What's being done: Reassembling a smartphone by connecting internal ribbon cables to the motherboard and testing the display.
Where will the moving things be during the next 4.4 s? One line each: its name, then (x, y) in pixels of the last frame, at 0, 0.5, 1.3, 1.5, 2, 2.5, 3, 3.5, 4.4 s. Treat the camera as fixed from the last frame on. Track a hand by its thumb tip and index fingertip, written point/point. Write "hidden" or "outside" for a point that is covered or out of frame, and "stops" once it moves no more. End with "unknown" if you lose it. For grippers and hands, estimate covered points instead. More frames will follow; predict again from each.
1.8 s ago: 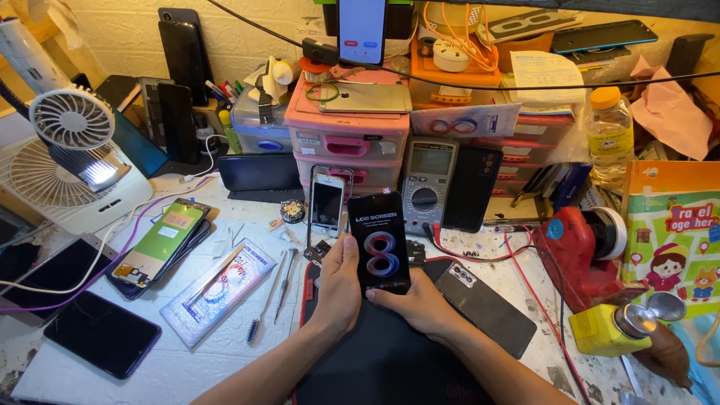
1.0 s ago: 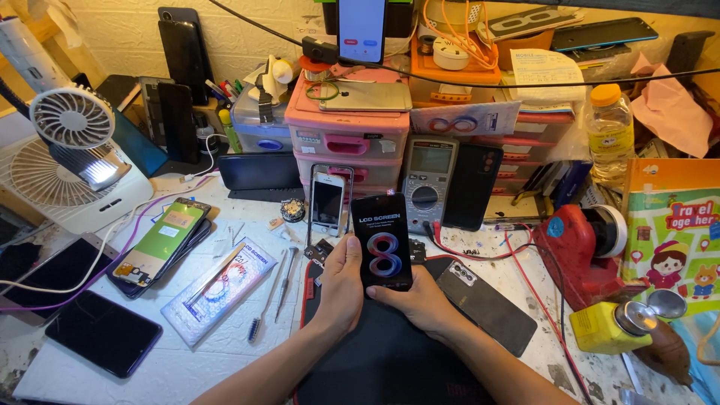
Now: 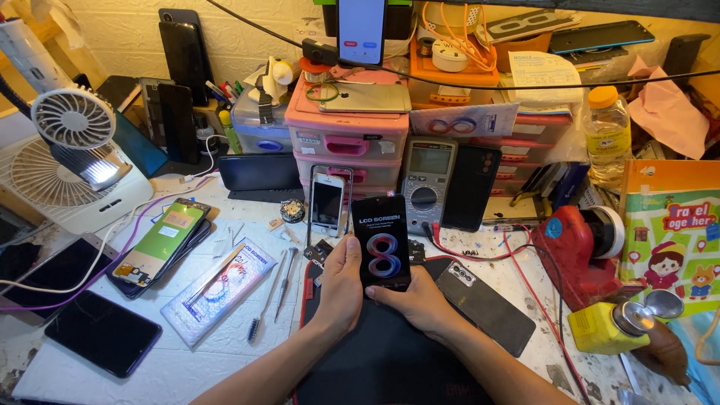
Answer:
black smartphone with printed screen film: (381, 246) (381, 247) (379, 247) (379, 247) (373, 245) (260, 200) (205, 203) (216, 202) (283, 203)
left hand: (354, 239)/(370, 253) (353, 240)/(367, 256) (352, 241)/(370, 250) (351, 240)/(369, 251) (343, 237)/(364, 228) (231, 210)/(241, 196) (169, 224)/(184, 210) (181, 220)/(189, 211) (255, 213)/(252, 215)
right hand: (369, 290)/(368, 279) (369, 290)/(366, 281) (367, 290)/(373, 295) (367, 290)/(375, 296) (364, 290)/(363, 276) (381, 275)/(367, 280) (386, 277)/(373, 284) stops

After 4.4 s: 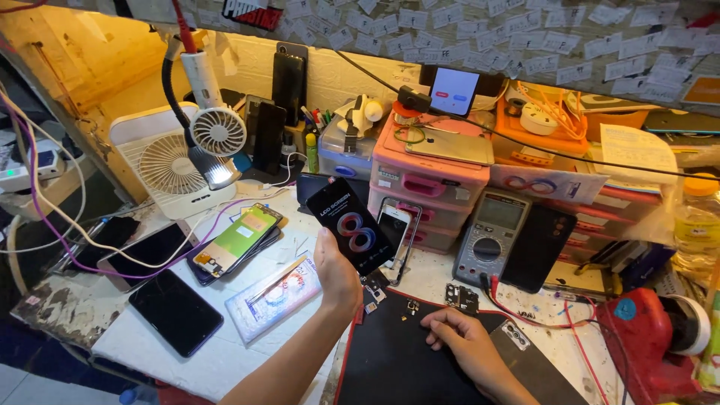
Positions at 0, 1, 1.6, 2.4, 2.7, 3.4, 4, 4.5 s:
black smartphone with printed screen film: (351, 227) (412, 269) (401, 303) (415, 268) (426, 279) (428, 275) (445, 277) (444, 277)
left hand: (327, 232)/(319, 232) (387, 257)/(401, 249) (378, 280)/(396, 275) (389, 251)/(411, 254) (399, 258)/(421, 262) (442, 293)/(413, 254) (426, 280)/(430, 261) (424, 280)/(430, 265)
right hand: (434, 321)/(420, 324) (455, 306)/(434, 302) (438, 352)/(423, 349) (459, 300)/(439, 293) (453, 299)/(437, 284) (443, 311)/(437, 289) (465, 299)/(453, 283) (465, 301)/(452, 285)

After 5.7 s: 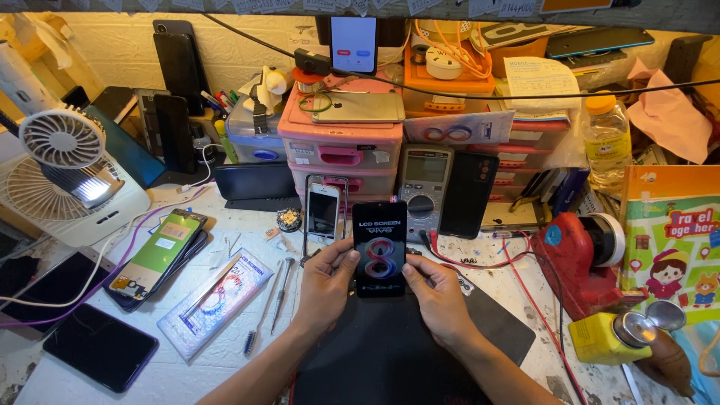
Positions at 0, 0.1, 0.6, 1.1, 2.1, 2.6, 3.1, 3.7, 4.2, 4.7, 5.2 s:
black smartphone with printed screen film: (380, 250) (380, 249) (375, 256) (382, 266) (375, 257) (375, 259) (391, 277) (391, 279) (392, 280) (392, 276) (398, 273)
left hand: (357, 257)/(362, 240) (356, 256)/(363, 240) (350, 251)/(360, 257) (360, 258)/(375, 258) (351, 251)/(365, 244) (351, 252)/(366, 250) (369, 264)/(384, 258) (370, 265)/(386, 260) (371, 266)/(385, 256) stops
right hand: (405, 269)/(394, 256) (404, 269)/(394, 258) (400, 272)/(385, 261) (399, 270)/(382, 271) (402, 274)/(390, 266) (401, 276)/(390, 273) (419, 262)/(406, 257) (418, 263)/(408, 263) (419, 262)/(408, 263) (424, 252)/(411, 265) (432, 245)/(414, 245)

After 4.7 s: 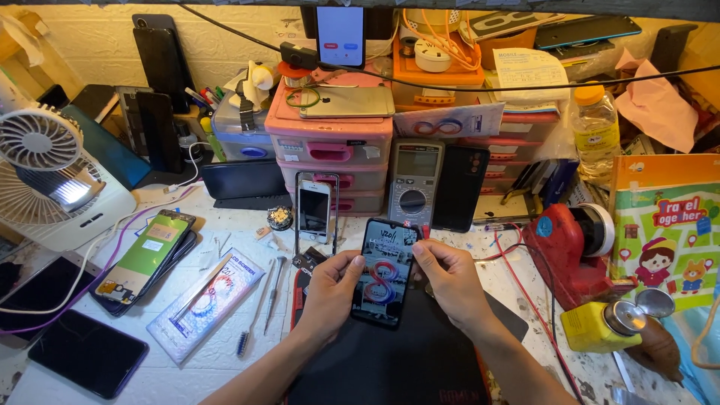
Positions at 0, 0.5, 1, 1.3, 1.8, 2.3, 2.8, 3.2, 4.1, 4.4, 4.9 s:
black smartphone with printed screen film: (385, 273) (391, 270) (349, 234) (358, 242) (353, 237) (345, 233) (344, 231) (344, 230) (346, 233) (348, 235) (364, 247)
left hand: (362, 260)/(377, 253) (363, 265)/(377, 248) (320, 235)/(336, 219) (328, 240)/(344, 226) (323, 238)/(338, 223) (317, 234)/(334, 222) (315, 233)/(331, 220) (315, 233)/(332, 225) (317, 234)/(336, 225) (318, 234)/(339, 228) (335, 242)/(354, 243)
right hand: (417, 248)/(403, 261) (424, 241)/(406, 242) (373, 290)/(360, 266) (391, 265)/(386, 234) (384, 276)/(374, 248) (362, 301)/(352, 278) (380, 282)/(380, 246) (379, 281)/(376, 248) (369, 294)/(359, 264) (371, 293)/(364, 261) (386, 274)/(386, 240)

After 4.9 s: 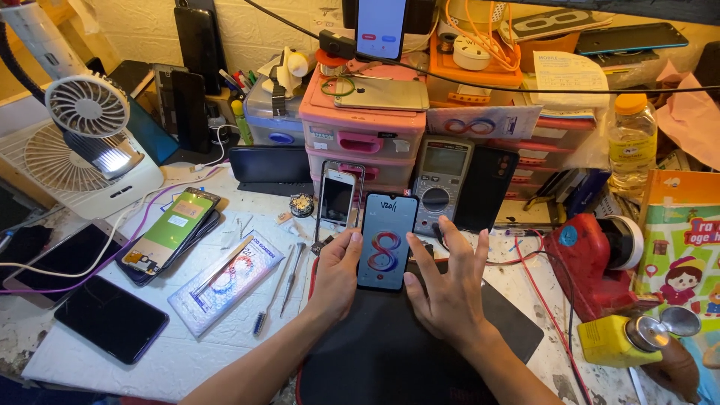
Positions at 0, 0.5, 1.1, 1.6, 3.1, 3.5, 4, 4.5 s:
black smartphone with printed screen film: (387, 242) (406, 266) (409, 266) (393, 251) (385, 242) (386, 242) (398, 255) (397, 251)
left hand: (360, 234)/(377, 237) (385, 254)/(395, 267) (383, 245)/(404, 259) (366, 241)/(380, 253) (356, 237)/(374, 226) (356, 237)/(373, 228) (373, 247)/(392, 246) (369, 244)/(389, 241)
right hand: (408, 271)/(411, 237) (456, 243)/(456, 225) (423, 257)/(425, 258) (400, 281)/(395, 281) (378, 290)/(395, 239) (397, 274)/(406, 234) (423, 257)/(434, 218) (410, 266)/(421, 226)

